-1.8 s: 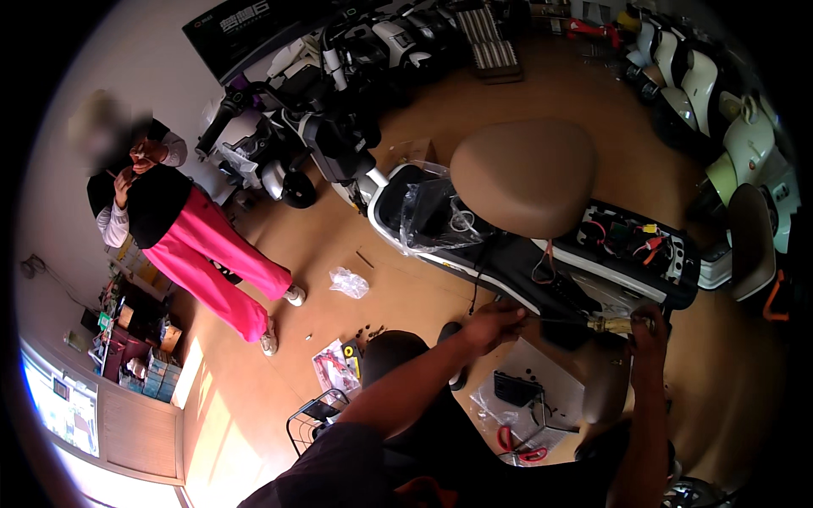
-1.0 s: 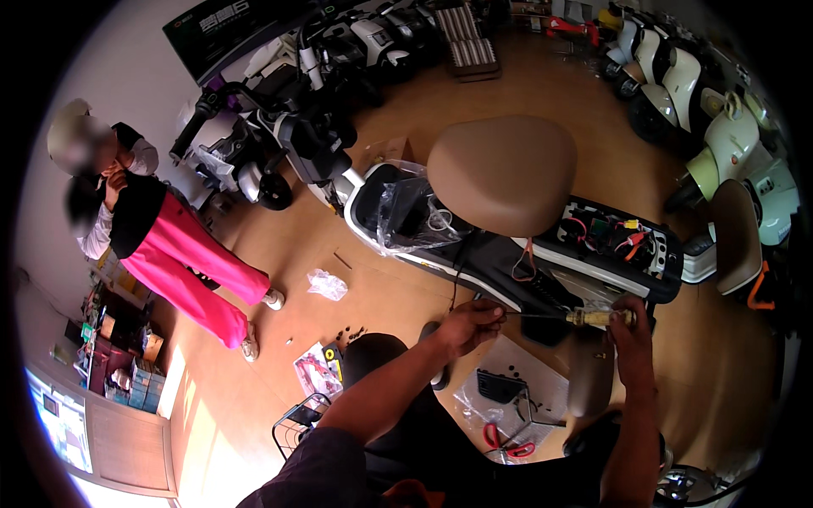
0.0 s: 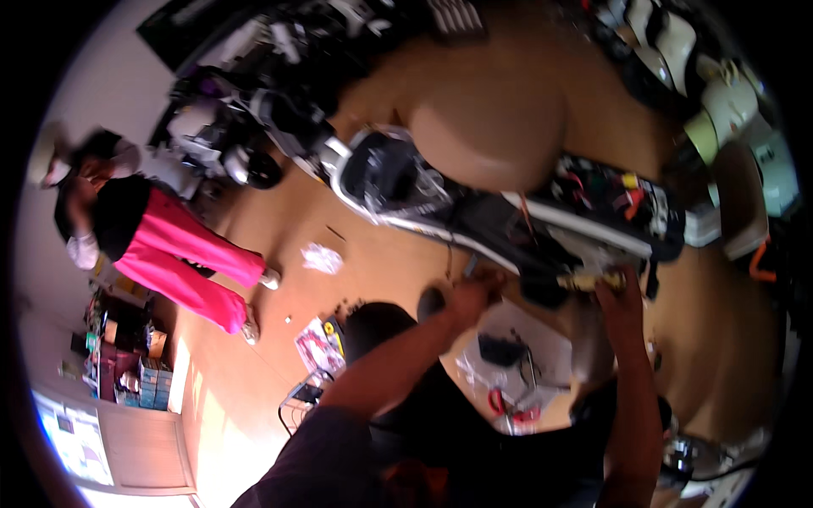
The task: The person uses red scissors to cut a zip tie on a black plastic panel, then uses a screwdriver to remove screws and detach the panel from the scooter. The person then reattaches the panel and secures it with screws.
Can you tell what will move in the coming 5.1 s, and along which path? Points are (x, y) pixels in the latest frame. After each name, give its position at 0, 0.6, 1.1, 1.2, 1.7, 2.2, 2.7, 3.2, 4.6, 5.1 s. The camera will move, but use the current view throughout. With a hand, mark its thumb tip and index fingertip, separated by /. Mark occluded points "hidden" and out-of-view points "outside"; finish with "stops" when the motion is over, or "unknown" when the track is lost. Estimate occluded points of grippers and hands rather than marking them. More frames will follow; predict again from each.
yellow-handled screwdriver: (569, 281) (562, 281) (562, 280) (557, 280) (551, 278) (545, 263) (539, 256) (540, 269) (549, 253) (546, 253)
left hand: (495, 273)/(497, 274) (522, 287)/(529, 290) (529, 296)/(531, 298) (529, 295)/(533, 296) (519, 294)/(526, 293) (521, 297)/(523, 298) (510, 264)/(515, 264) (507, 396)/(513, 389) (550, 243)/(551, 236) (549, 255)/(549, 240)
right hand: (595, 283)/(605, 266) (569, 285)/(581, 270) (563, 286)/(572, 272) (563, 288)/(571, 272) (558, 287)/(565, 271) (543, 271)/(555, 256) (536, 265)/(546, 253) (544, 267)/(553, 257) (533, 265)/(542, 248) (539, 263)/(546, 246)

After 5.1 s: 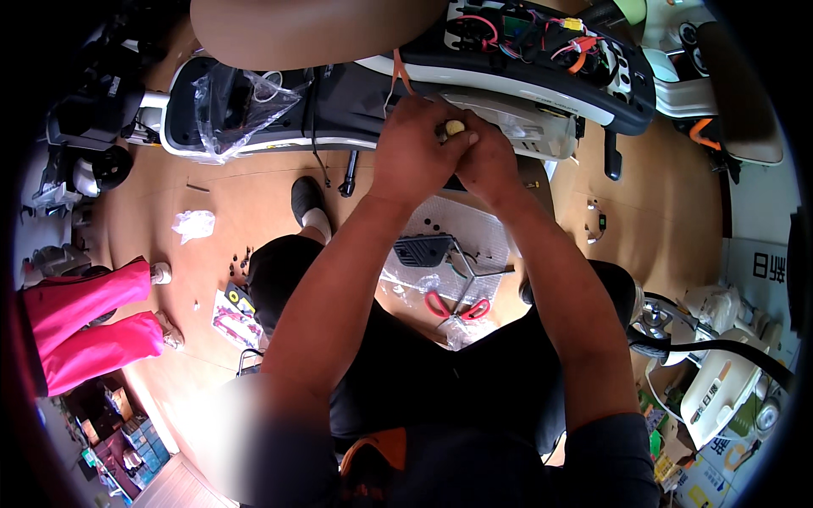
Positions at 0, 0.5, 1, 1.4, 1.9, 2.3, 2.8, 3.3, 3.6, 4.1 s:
left hand: (459, 133)/(456, 111) (460, 135)/(460, 109) (467, 134)/(463, 115) (466, 146)/(459, 116) (469, 144)/(463, 118) (469, 137)/(461, 116) (470, 142)/(463, 122) (470, 143)/(465, 122) (477, 137)/(473, 115) (463, 146)/(457, 123)
right hand: (444, 143)/(449, 118) (438, 145)/(442, 117) (444, 148)/(447, 117) (448, 152)/(449, 118) (461, 150)/(459, 129) (461, 145)/(463, 124) (460, 144)/(463, 121) (460, 151)/(460, 129) (462, 141)/(466, 119) (461, 143)/(458, 125)

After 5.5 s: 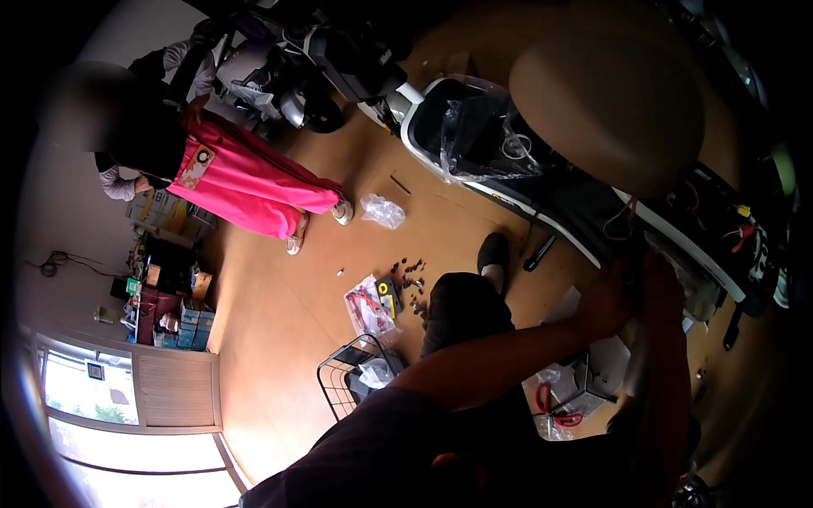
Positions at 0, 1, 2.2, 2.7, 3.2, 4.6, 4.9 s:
left hand: (629, 291)/(630, 262) (583, 372)/(598, 361) (616, 326)/(611, 333) (625, 312)/(622, 318) stops

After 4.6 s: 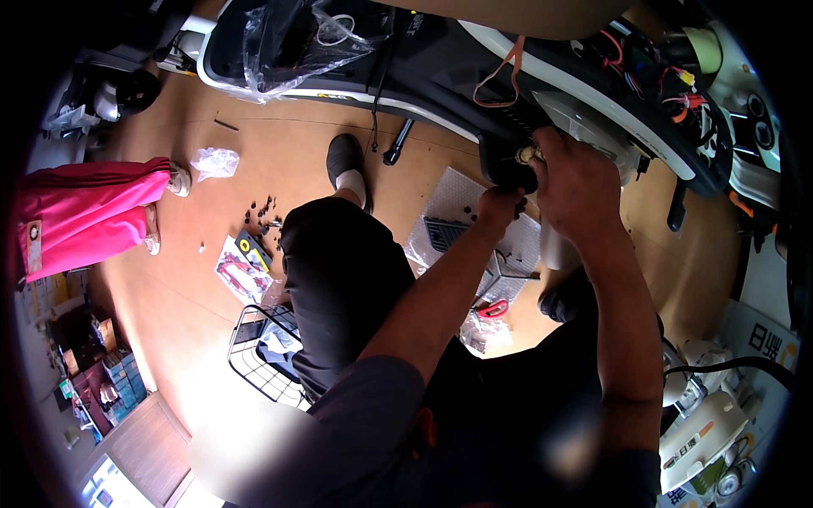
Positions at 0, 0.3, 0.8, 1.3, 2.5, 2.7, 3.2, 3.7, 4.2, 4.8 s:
yellow-handled screwdriver: (525, 155) (536, 152) (531, 143) (525, 149) (528, 266) (517, 287) (585, 186) (548, 161) (542, 158) (541, 156)
left hand: (522, 189)/(521, 195) (526, 191)/(526, 197) (552, 138)/(541, 125) (542, 119)/(535, 128) (525, 203)/(530, 216) (522, 220)/(530, 231) (530, 350)/(530, 326) (500, 353)/(503, 332) stops
right hand: (536, 161)/(545, 146) (543, 154)/(558, 145) (523, 167)/(531, 142) (476, 330)/(484, 309) (530, 255)/(545, 216) (518, 260)/(526, 232) (601, 179)/(619, 163) (560, 160)/(572, 146) (553, 158)/(565, 144) (555, 156)/(567, 143)

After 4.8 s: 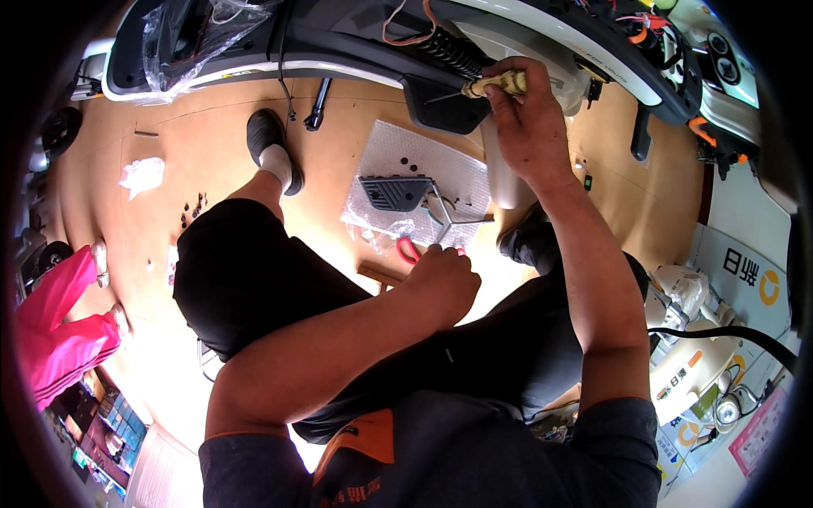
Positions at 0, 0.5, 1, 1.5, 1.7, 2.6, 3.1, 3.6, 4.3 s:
yellow-handled screwdriver: (474, 89) (475, 97) (467, 90) (459, 89) (454, 96) (455, 97) (462, 99) (477, 95) (505, 103)
left hand: (461, 306)/(457, 286) (460, 307)/(457, 287) (462, 301)/(456, 281) (462, 297)/(456, 280) (462, 298)/(456, 280) (463, 286)/(460, 271) (463, 288)/(463, 263) stops
right hand: (490, 87)/(503, 72) (475, 95)/(500, 81) (458, 90)/(476, 71) (477, 88)/(486, 67) (472, 90)/(470, 71) (473, 91)/(487, 81) (475, 95)/(480, 75) (481, 107)/(489, 80) (522, 118)/(531, 98)

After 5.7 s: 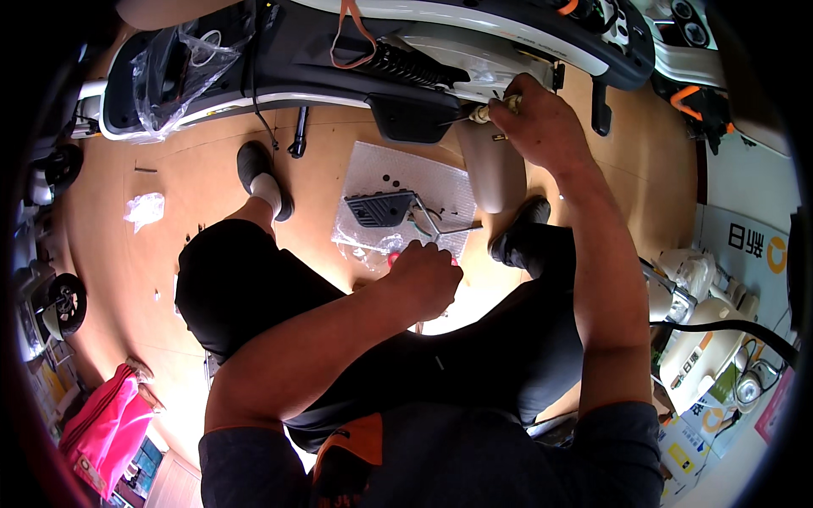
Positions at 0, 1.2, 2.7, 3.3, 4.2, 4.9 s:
yellow-handled screwdriver: (480, 113) (463, 118) (472, 108) (485, 137) (505, 186) (481, 112)
left hand: (446, 302)/(444, 277) (445, 285)/(439, 261) (440, 137)/(442, 144) (448, 135)/(449, 146) stops
right hand: (492, 108)/(508, 100) (467, 112)/(474, 88) (467, 111)/(470, 104) (458, 124)/(463, 109) (466, 125)/(477, 106) (499, 115)/(504, 99)

